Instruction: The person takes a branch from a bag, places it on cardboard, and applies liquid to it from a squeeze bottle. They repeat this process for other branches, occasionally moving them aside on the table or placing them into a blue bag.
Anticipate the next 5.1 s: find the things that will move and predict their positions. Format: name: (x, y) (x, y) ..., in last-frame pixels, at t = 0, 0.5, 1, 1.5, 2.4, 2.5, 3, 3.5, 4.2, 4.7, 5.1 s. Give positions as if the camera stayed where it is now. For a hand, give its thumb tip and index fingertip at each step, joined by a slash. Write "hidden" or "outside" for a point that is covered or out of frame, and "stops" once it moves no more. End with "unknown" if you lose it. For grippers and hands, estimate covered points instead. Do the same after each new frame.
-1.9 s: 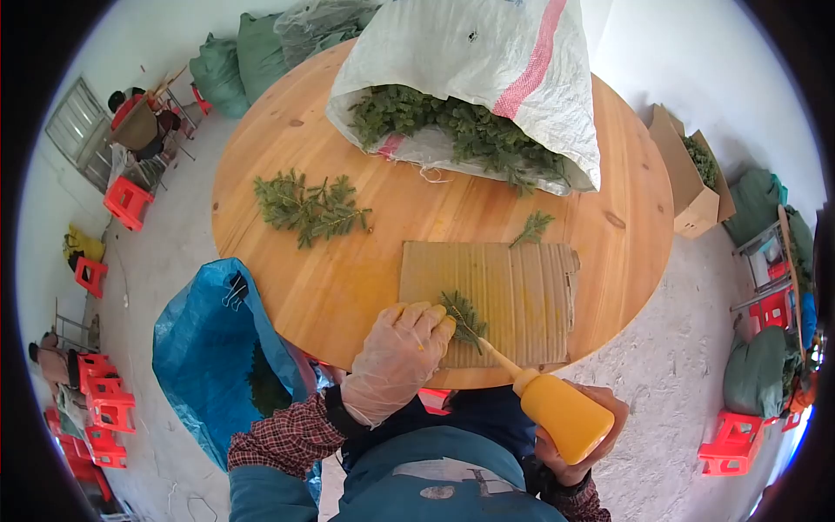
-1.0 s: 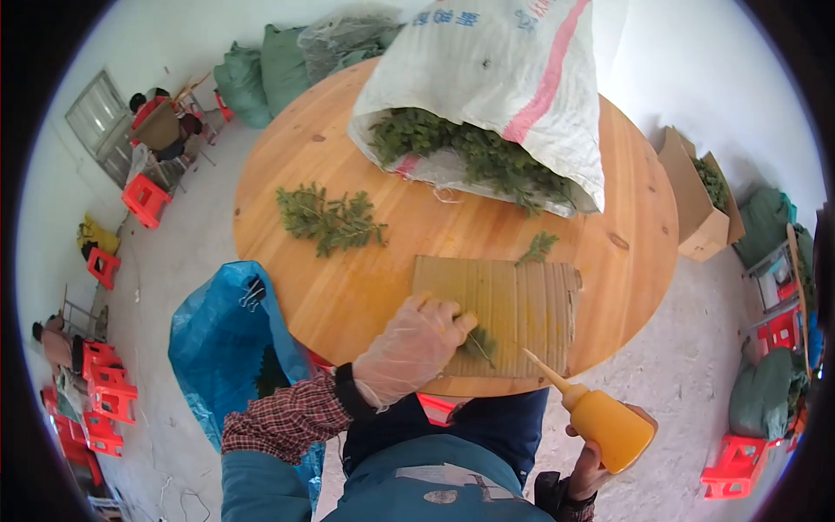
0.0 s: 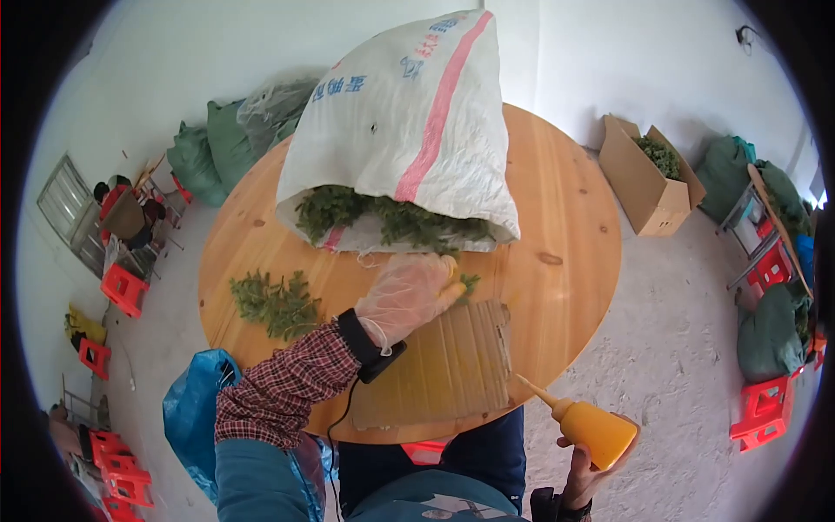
yellow squeeze bottle: (594, 432) (592, 414) (517, 421) (490, 432) (457, 429) (460, 431) (482, 447) (511, 447) (548, 424) (546, 424) (556, 425)
green fir sprig: (466, 287) (411, 329) (379, 377) (387, 379) (394, 382) (394, 382) (396, 382) (399, 383) (393, 378) (339, 336) (298, 300)
left hand: (450, 292)/(448, 272) (391, 343)/(391, 335) (353, 392)/(350, 372) (361, 399)/(352, 374) (367, 396)/(368, 379) (367, 397)/(368, 379) (367, 395)/(368, 379) (368, 395)/(369, 379) (371, 392)/(372, 369) (305, 282)/(306, 277) (420, 237)/(427, 228)
right hand: (583, 444)/(615, 416) (582, 426)/(613, 393) (495, 440)/(547, 398) (459, 458)/(522, 407) (427, 455)/(484, 407) (430, 455)/(487, 410) (448, 472)/(507, 426) (482, 471)/(535, 425) (538, 437)/(566, 403) (534, 437)/(567, 403) (537, 438)/(575, 409)

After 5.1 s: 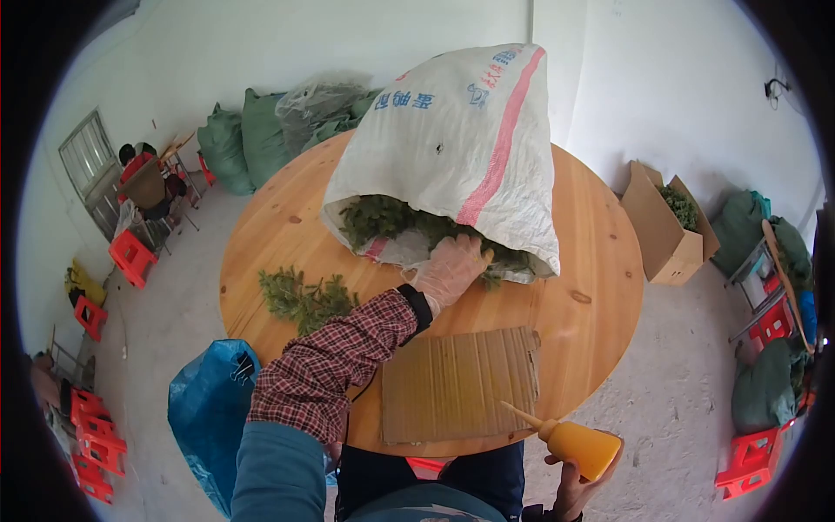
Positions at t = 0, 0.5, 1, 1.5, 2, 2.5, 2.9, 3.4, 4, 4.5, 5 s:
yellow squeeze bottle: (581, 446) (589, 446) (568, 451) (515, 457) (497, 456) (495, 470) (488, 470) (499, 485) (536, 494) (562, 467) (568, 454)
green fir sprig: (491, 271) (456, 328) (432, 391) (434, 392) (432, 391) (431, 391) (428, 388) (427, 388) (422, 394) (370, 353) (330, 344)
left hand: (470, 261)/(478, 253) (458, 337)/(450, 339) (406, 403)/(401, 377) (409, 421)/(425, 398) (411, 421)/(424, 398) (412, 420)/(423, 398) (413, 418)/(423, 398) (415, 417)/(423, 397) (410, 403)/(416, 380) (359, 348)/(357, 338) (356, 245)/(346, 234)
right hand: (565, 457)/(596, 434) (582, 457)/(605, 432) (557, 468)/(584, 434) (476, 483)/(541, 438) (457, 476)/(520, 439) (455, 491)/(515, 451) (452, 490)/(509, 455) (462, 502)/(518, 470) (492, 511)/(565, 474) (541, 479)/(588, 448) (541, 466)/(590, 440)

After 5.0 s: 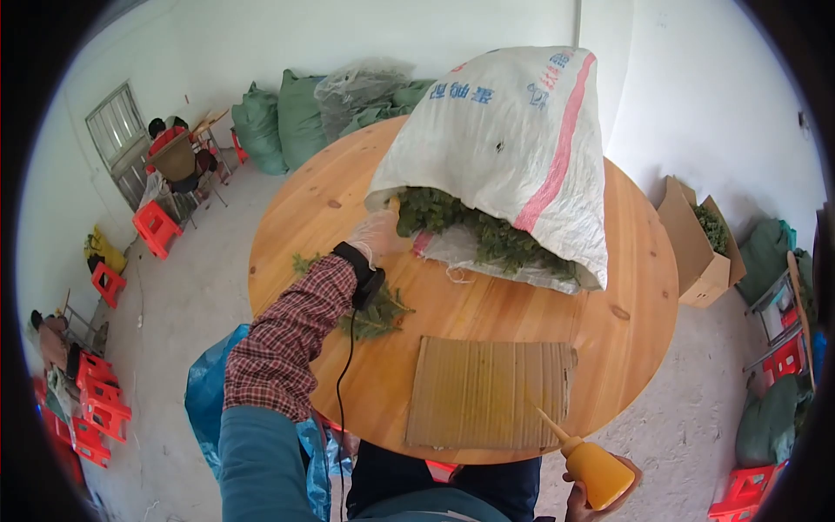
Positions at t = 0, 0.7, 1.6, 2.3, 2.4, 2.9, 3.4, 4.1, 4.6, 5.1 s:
yellow squeeze bottle: (598, 471) (608, 473) (608, 487) (581, 472) (570, 468) (533, 454) (533, 455) (562, 472) (581, 478) (597, 470)
green fir sprig: hidden (470, 277) (486, 372) (460, 387) (460, 384) (457, 381) (456, 380) (463, 384) (466, 386) (389, 308)
left hand: (401, 237)/(391, 224) (478, 291)/(483, 281) (465, 374)/(477, 364) (435, 417)/(453, 396) (436, 420)/(454, 396) (437, 421)/(454, 395) (436, 420)/(454, 395) (437, 421)/(455, 396) (434, 403)/(450, 374) (378, 333)/(380, 298)
right hand: (572, 482)/(619, 460) (588, 478)/(625, 452) (585, 500)/(629, 475) (554, 492)/(595, 456) (543, 487)/(588, 450) (495, 477)/(557, 436) (497, 479)/(557, 434) (529, 491)/(586, 453) (553, 496)/(598, 459) (585, 483)/(616, 453)

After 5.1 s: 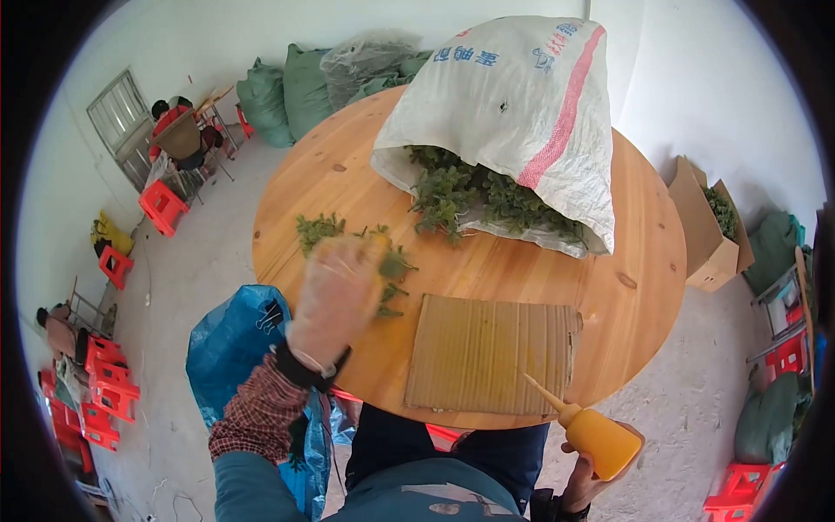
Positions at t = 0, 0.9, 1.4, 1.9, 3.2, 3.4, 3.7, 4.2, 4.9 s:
yellow squeeze bottle: (600, 441) (602, 440) (602, 447) (609, 445) (584, 441) (586, 444) (579, 446) (596, 447) (578, 448)
green fir sprig: hidden (428, 207) (481, 354) (474, 361) (468, 358) (468, 361) (474, 363) (471, 363) (457, 370)
left hand: (378, 287)/(381, 251) (421, 227)/(410, 213) (457, 373)/(453, 335) (455, 365)/(480, 351) (454, 380)/(457, 353) (454, 373)/(459, 339) (458, 370)/(470, 333) (451, 375)/(469, 344) (446, 377)/(454, 350)
right hand: (588, 454)/(620, 424) (592, 452)/(625, 425) (589, 462)/(624, 429) (599, 454)/(624, 425) (560, 460)/(592, 427) (559, 464)/(595, 427) (551, 466)/(592, 429) (569, 464)/(607, 429) (559, 470)/(600, 424)

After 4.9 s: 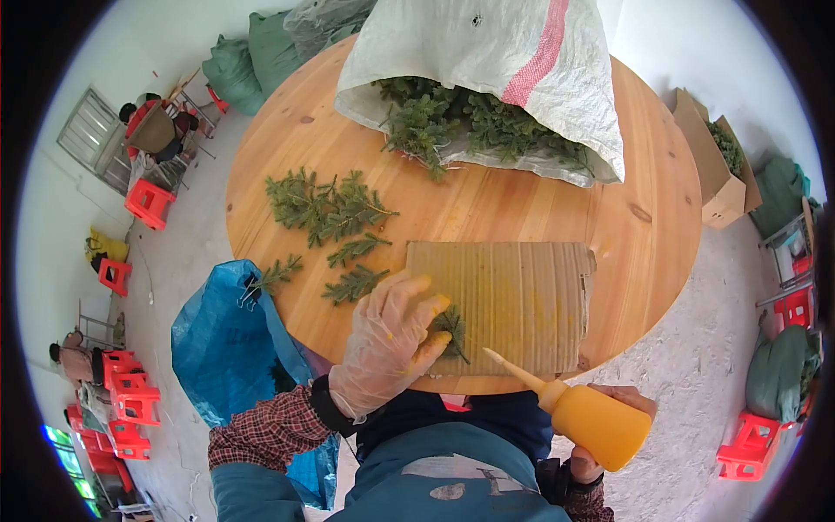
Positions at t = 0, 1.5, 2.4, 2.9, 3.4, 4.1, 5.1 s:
yellow squeeze bottle: (598, 423) (511, 432) (534, 469) (521, 455) (513, 451) (525, 469) (600, 452)
right hand: (576, 454)/(622, 390) (465, 447)/(538, 409) (484, 493)/(576, 445) (474, 482)/(556, 439) (466, 464)/(539, 440) (481, 485)/(554, 459) (565, 476)/(627, 430)

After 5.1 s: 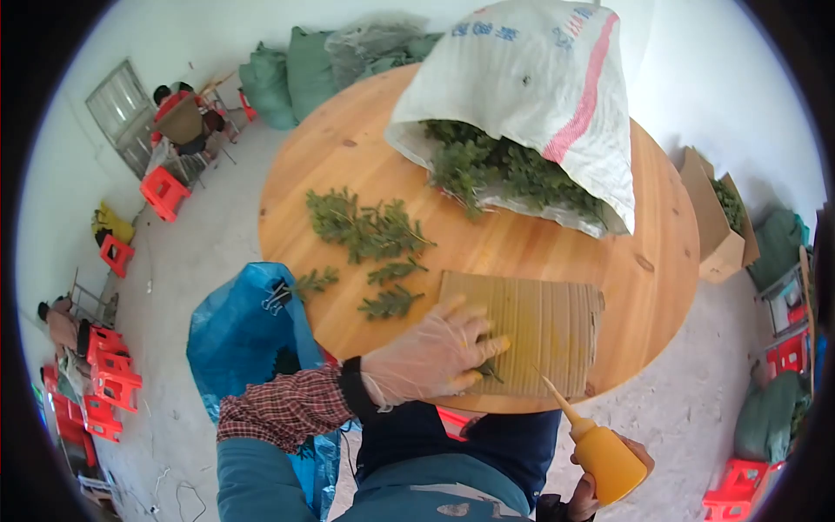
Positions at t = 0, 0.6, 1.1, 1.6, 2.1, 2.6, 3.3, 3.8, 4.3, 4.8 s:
yellow squeeze bottle: (608, 461) (614, 444) (624, 444) (619, 453) (623, 456) (600, 450) (562, 455) (544, 451) (541, 471) (548, 488)
green fir sprig: (488, 363) (351, 206) hidden hidden hidden hidden hidden hidden hidden hidden
green fir sprig: hidden hidden hidden (452, 168) (497, 288) (477, 351) (484, 360) stops
left hand: (482, 376)/(498, 336) (365, 215)/(364, 194) (434, 159)/(434, 149) (438, 167)/(434, 158) (468, 292)/(471, 279) (453, 379)/(457, 359) (471, 384)/(468, 348) stops
right hand: (579, 480)/(630, 443) (590, 453)/(592, 432) (607, 456)/(627, 429) (607, 466)/(641, 434) (610, 470)/(633, 440) (586, 471)/(601, 430) (511, 482)/(594, 434) (492, 468)/(573, 432) (494, 486)/(570, 452) (498, 501)/(578, 471)

